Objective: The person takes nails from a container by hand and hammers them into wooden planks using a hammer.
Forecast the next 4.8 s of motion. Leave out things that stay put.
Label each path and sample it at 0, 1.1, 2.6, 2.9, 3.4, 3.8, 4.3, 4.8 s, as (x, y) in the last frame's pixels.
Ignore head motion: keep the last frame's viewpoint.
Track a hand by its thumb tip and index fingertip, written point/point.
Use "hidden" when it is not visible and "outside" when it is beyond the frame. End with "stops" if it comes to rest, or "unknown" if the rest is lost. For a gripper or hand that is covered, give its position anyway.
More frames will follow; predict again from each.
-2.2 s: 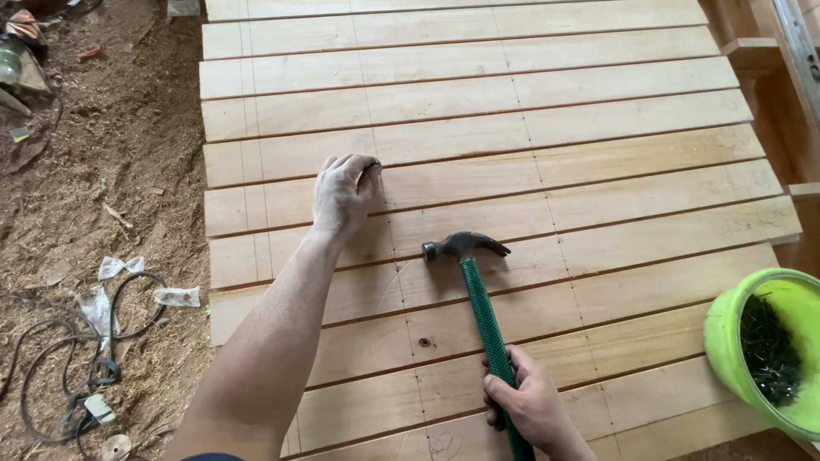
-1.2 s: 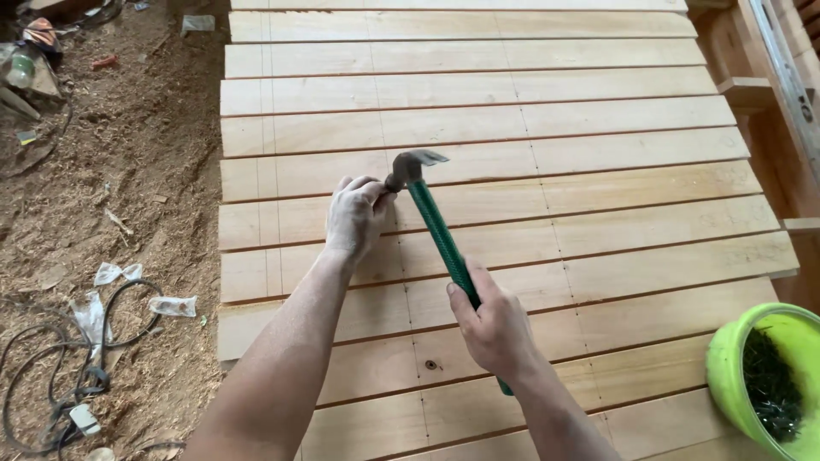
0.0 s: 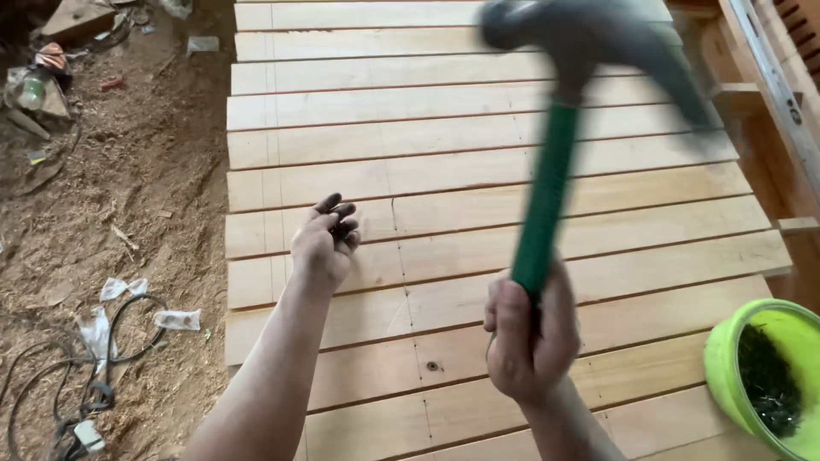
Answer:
green-handled claw hammer: (553, 160) (502, 201) (447, 225) (436, 240) (446, 238) (446, 237) (446, 237) (449, 213)
handful of nails: (341, 230) (352, 250) (345, 196) (345, 196) hidden hidden hidden hidden
thin metal nail: hidden hidden hidden (368, 189) (388, 183) (390, 182) (391, 183) (396, 192)
left hand: (329, 214)/(337, 198) (350, 229)/(351, 217) (362, 180)/(360, 184) (363, 180)/(361, 184) (390, 183)/(384, 181) (391, 182)/(385, 178) (393, 181)/(386, 179) (396, 187)/(390, 185)
right hand: (499, 288)/(511, 240) (480, 301)/(476, 271) (457, 300)/(461, 288) (448, 297)/(462, 297) (458, 295)/(470, 301) (458, 294)/(470, 301) (458, 295)/(468, 307) (457, 284)/(456, 279)

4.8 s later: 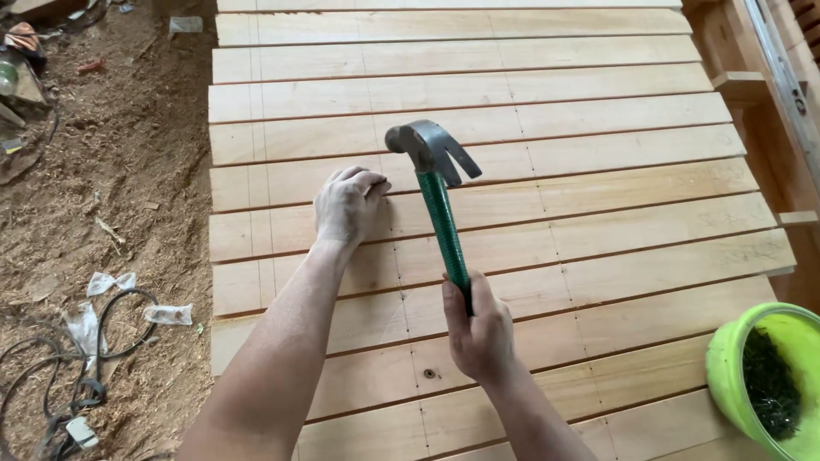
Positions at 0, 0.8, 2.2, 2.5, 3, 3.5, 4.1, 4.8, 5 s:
green-handled claw hammer: (439, 210) (425, 208) (428, 203) (448, 166) (437, 192) (426, 217) (427, 217) (428, 210) (433, 220)
handful of nails: hidden (320, 201) (338, 238) (340, 239) (340, 242) hidden hidden hidden hidden
left hand: (387, 183)/(381, 182) (310, 194)/(310, 183) (320, 220)/(331, 204) (328, 218)/(335, 207) (335, 208)/(340, 207) (358, 207)/(355, 204) (372, 148)/(370, 142) stops
right hand: (448, 282)/(448, 277) (438, 269)/(449, 279) (457, 278)/(459, 264) (449, 266)/(449, 266) (443, 265)/(451, 268) (438, 271)/(453, 282) (439, 270)/(454, 282) (439, 265)/(455, 283) (440, 263)/(447, 280)

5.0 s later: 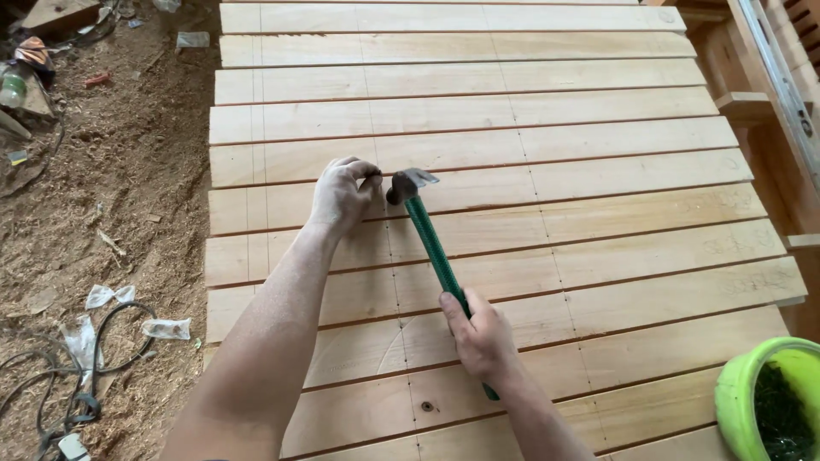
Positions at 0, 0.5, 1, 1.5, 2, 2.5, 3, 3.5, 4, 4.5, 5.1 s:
green-handled claw hammer: (434, 250) (427, 207) (434, 206) (430, 218) (429, 224) (430, 235) (423, 235) (425, 227) (453, 232) (453, 242) (480, 238)
handful of nails: hidden hidden hidden hidden hidden hidden hidden hidden (396, 276) (417, 302) hidden
left hand: (378, 178)/(376, 174) (375, 183)/(374, 180) (353, 183)/(351, 186) (351, 186)/(348, 190) (354, 189)/(352, 193) (354, 192)/(351, 196) (356, 192)/(352, 195) (351, 191)/(347, 192) (386, 257)/(390, 239) (408, 287)/(416, 269) (440, 323)/(442, 321)
right hand: (441, 295)/(449, 312) (439, 260)/(449, 282) (446, 258)/(456, 275) (444, 266)/(456, 284) (439, 280)/(451, 286) (439, 286)/(448, 288) (433, 288)/(448, 293) (438, 274)/(451, 283) (432, 309)/(439, 307) (423, 317)/(437, 303) (448, 313)/(459, 300)

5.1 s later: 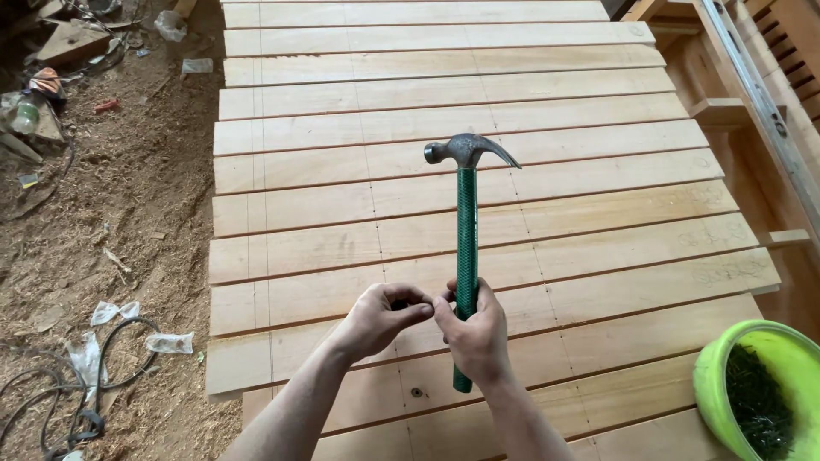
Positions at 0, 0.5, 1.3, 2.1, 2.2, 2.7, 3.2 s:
green-handled claw hammer: (466, 228) (470, 249) (470, 245) (422, 151) (474, 141) (483, 123) (458, 130)
thin metal nail: (432, 306) (360, 155) (366, 157) (368, 166) stops
left hand: (430, 310)/(433, 309) (363, 155)/(362, 153) (365, 152)/(364, 150) (362, 162)/(362, 160) (346, 157)/(348, 153) (329, 162)/(340, 159) (330, 165)/(341, 163)
right hand: (437, 300)/(448, 288) (448, 301)/(455, 301) (448, 294)/(456, 294) (427, 242)/(430, 243) (443, 248)/(443, 231) (446, 243)/(438, 224) (439, 247)/(438, 234)

